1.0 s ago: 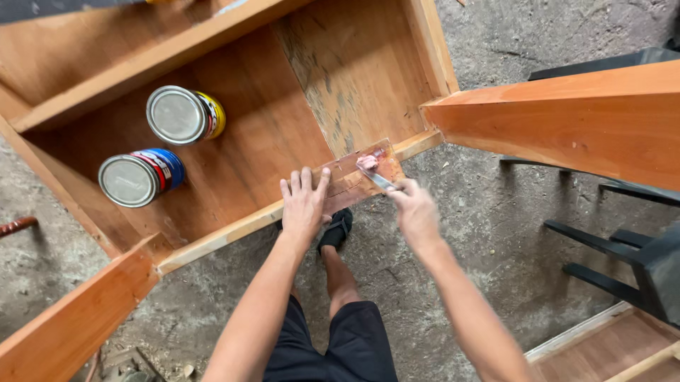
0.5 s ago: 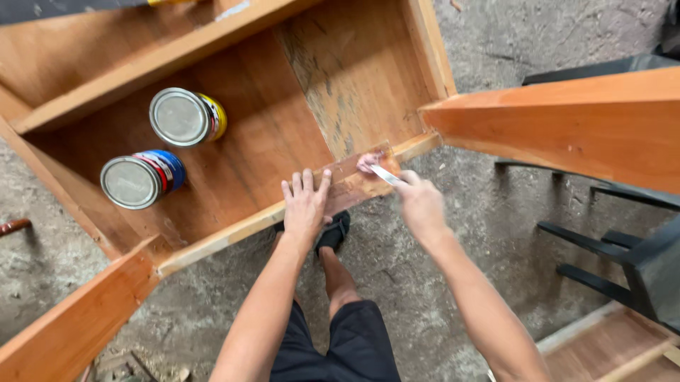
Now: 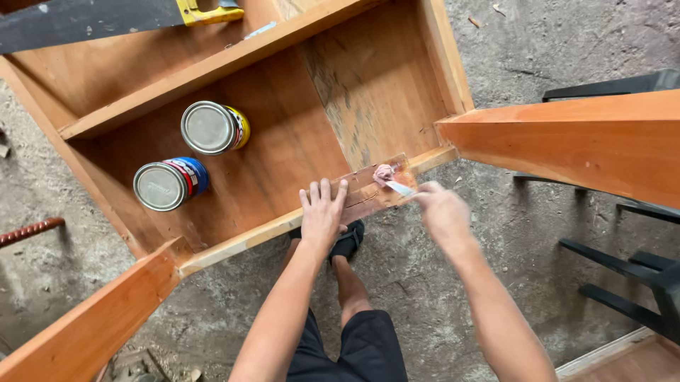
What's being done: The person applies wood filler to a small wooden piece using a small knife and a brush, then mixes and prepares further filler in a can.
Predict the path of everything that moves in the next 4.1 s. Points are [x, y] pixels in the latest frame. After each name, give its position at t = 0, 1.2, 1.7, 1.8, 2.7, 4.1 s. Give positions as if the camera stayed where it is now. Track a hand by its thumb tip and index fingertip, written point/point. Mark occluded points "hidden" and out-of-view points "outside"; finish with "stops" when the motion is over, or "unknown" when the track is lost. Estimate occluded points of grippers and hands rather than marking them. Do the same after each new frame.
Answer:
small metal putty knife: [403, 190] [407, 187] [408, 185] [403, 180] [422, 194] [385, 202]
right hand: [423, 200]/[410, 198] [421, 198]/[413, 195] [427, 194]/[415, 191] [421, 197]/[406, 187] [430, 209]/[432, 201] [392, 216]/[394, 208]

